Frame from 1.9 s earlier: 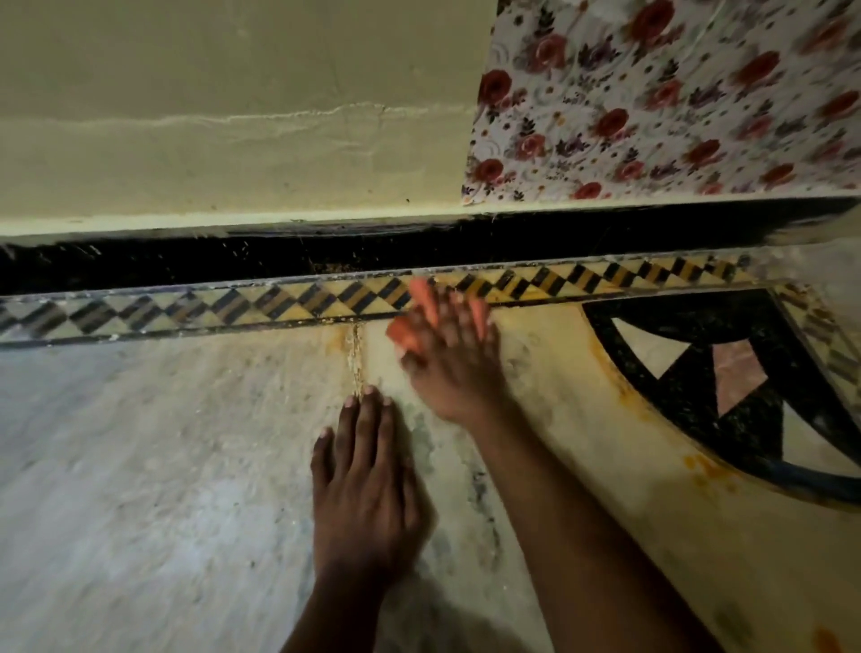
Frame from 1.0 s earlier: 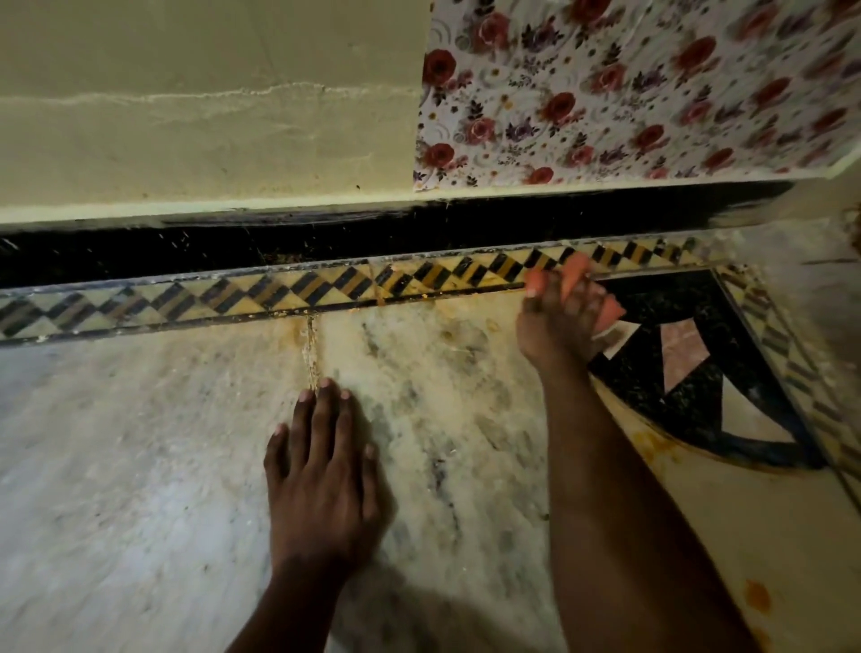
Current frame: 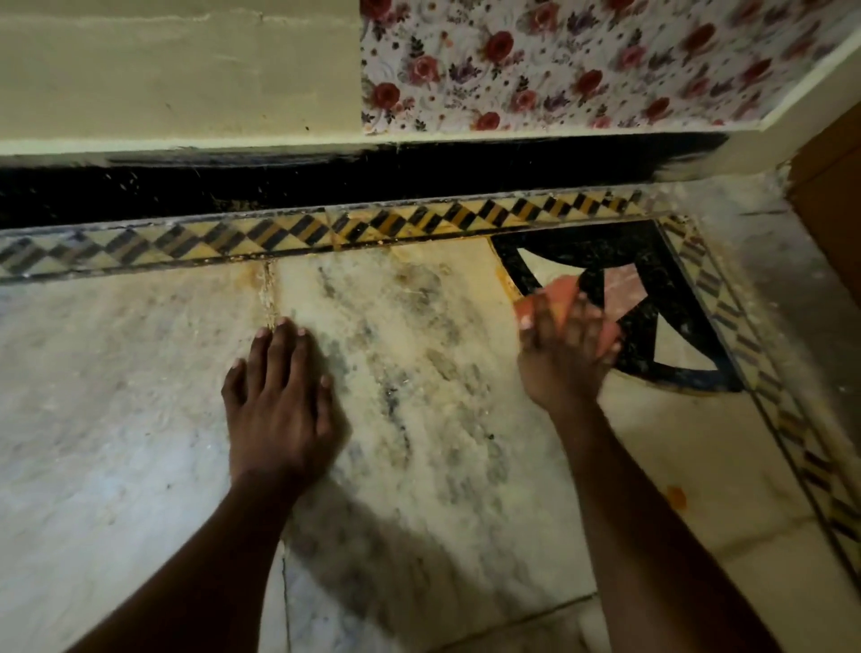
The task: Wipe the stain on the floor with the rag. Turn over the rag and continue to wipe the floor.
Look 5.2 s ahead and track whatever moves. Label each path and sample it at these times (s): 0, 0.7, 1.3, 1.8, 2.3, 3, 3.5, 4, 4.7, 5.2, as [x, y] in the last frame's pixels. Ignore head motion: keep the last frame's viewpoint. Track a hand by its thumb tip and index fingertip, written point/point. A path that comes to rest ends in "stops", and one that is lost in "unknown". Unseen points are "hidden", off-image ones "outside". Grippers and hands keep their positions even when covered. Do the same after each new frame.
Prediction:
orange-red rag: [566, 318] [620, 460] [687, 492] [704, 558] outside outside outside outside outside outside
left hand: [325, 379]/[299, 332] [347, 424]/[335, 369] [577, 634]/[572, 546] outside/[565, 568] outside outside outside outside outside outside
right hand: [533, 318]/[550, 291] [592, 471]/[606, 426] [646, 499]/[659, 455] [658, 572]/[670, 516] outside outside outside outside outside outside

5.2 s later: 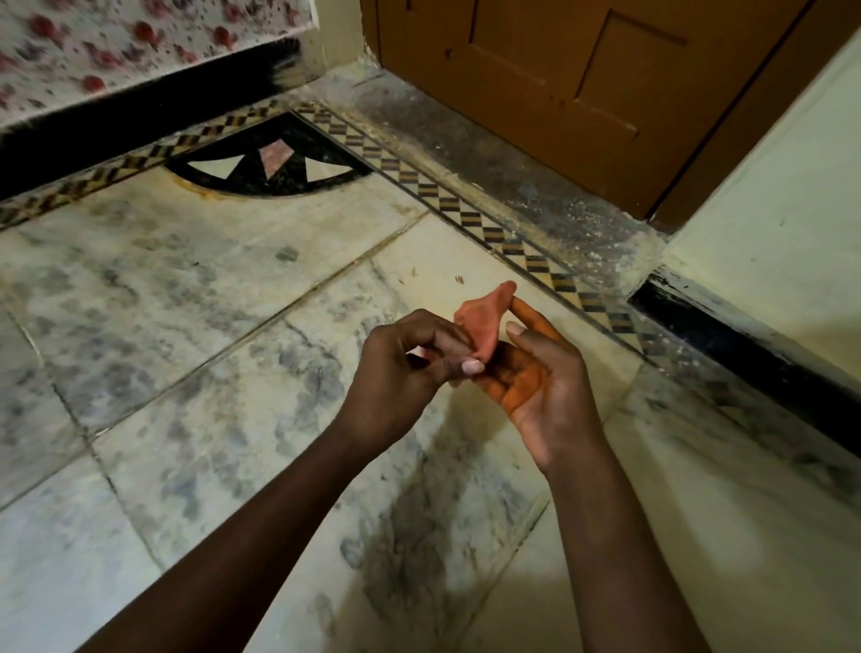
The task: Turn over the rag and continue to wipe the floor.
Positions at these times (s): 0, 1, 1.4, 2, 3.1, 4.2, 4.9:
orange-red rag: [479, 326] [470, 373] [455, 401] [455, 407] [445, 393] [516, 427] [596, 372]
left hand: [474, 362]/[466, 361] [436, 304]/[426, 315] [413, 368]/[429, 364] [424, 391]/[439, 366] [422, 368]/[410, 353] [461, 395]/[448, 364] [413, 391]/[391, 360]
right hand: [505, 330]/[494, 298] [523, 309]/[463, 337] [485, 372]/[483, 360] [473, 383]/[465, 383] [480, 364]/[484, 345] [549, 400]/[544, 387] [561, 345]/[590, 324]

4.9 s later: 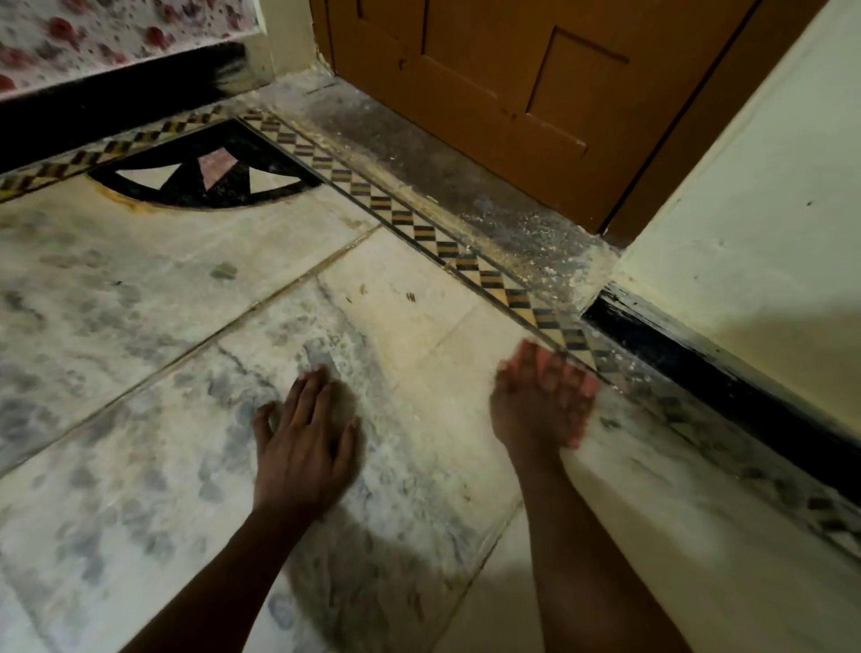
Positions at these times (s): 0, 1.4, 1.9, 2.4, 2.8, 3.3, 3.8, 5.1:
orange-red rag: [549, 393] [521, 344] [447, 281] [384, 239] [387, 238] [317, 214] [286, 188] [272, 158]
left hand: [355, 421]/[333, 386] [290, 309]/[260, 280] [275, 305]/[246, 286] [274, 307]/[250, 289] [240, 292]/[225, 268] [134, 236]/[97, 226] [138, 246]/[102, 232] [139, 246]/[104, 227]
right hand: [513, 366]/[542, 342] [484, 321]/[514, 303] [407, 266]/[441, 255] [344, 231]/[372, 211] [349, 232]/[368, 208] [275, 211]/[298, 189] [248, 191]/[270, 168] [231, 154]/[252, 139]

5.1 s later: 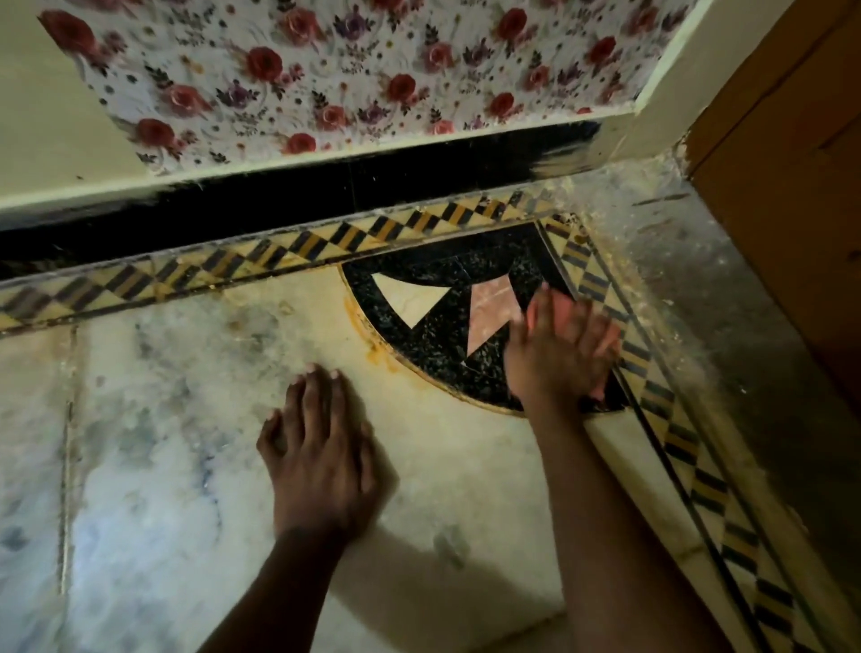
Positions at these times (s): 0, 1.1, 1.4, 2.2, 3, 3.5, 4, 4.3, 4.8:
orange-red rag: [573, 337] [534, 251] [483, 327] [520, 375] [690, 487] [719, 573] outside outside outside
left hand: [363, 434]/[333, 378] [365, 427]/[338, 373] [361, 429]/[334, 378] [364, 432]/[333, 376] [377, 463]/[357, 400] [447, 651]/[423, 555] outside outside outside
right hand: [523, 312]/[555, 285] [477, 220]/[522, 212] [456, 347]/[456, 306] [470, 378]/[492, 329] [628, 452]/[660, 420] [654, 538]/[691, 493] [691, 618]/[721, 566] outside outside

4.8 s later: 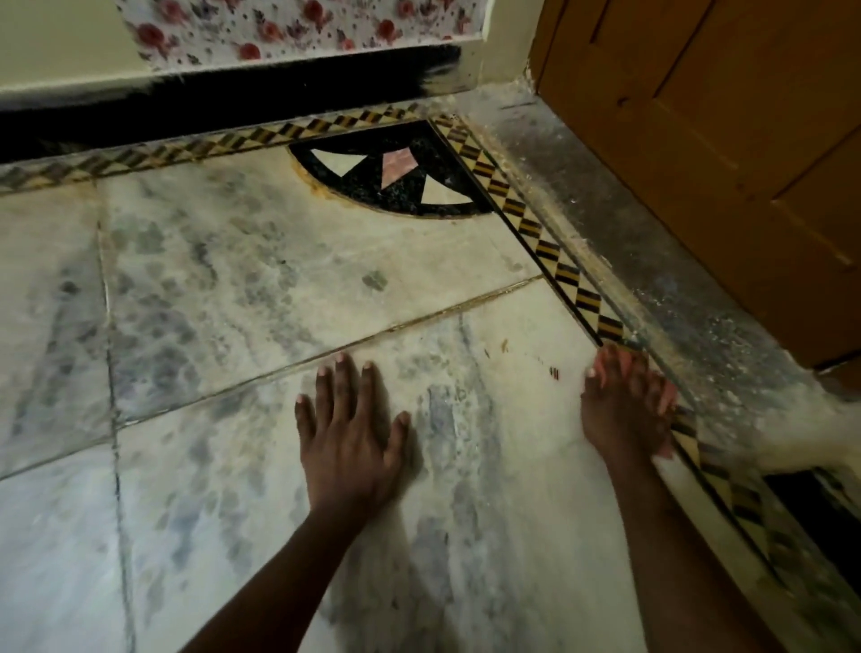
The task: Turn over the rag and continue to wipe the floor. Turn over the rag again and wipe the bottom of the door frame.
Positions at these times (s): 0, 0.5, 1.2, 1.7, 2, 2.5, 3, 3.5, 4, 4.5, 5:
orange-red rag: [634, 394] [467, 392] [401, 377] [413, 343] [414, 420] [405, 462] [418, 473] [413, 406] hidden hidden hidden
left hand: [404, 412]/[364, 359] [376, 448]/[374, 403] [394, 334]/[385, 368] [329, 332]/[344, 333] [344, 436]/[369, 434] [367, 497]/[362, 496] [353, 481]/[370, 463] [354, 391]/[367, 371] unknown
right hand: [597, 370]/[619, 347] [486, 370]/[467, 353] [429, 350]/[390, 340] [567, 226]/[456, 287] [528, 333]/[457, 372] [415, 429]/[409, 422] [428, 456]/[452, 437] [446, 387]/[461, 352] unknown

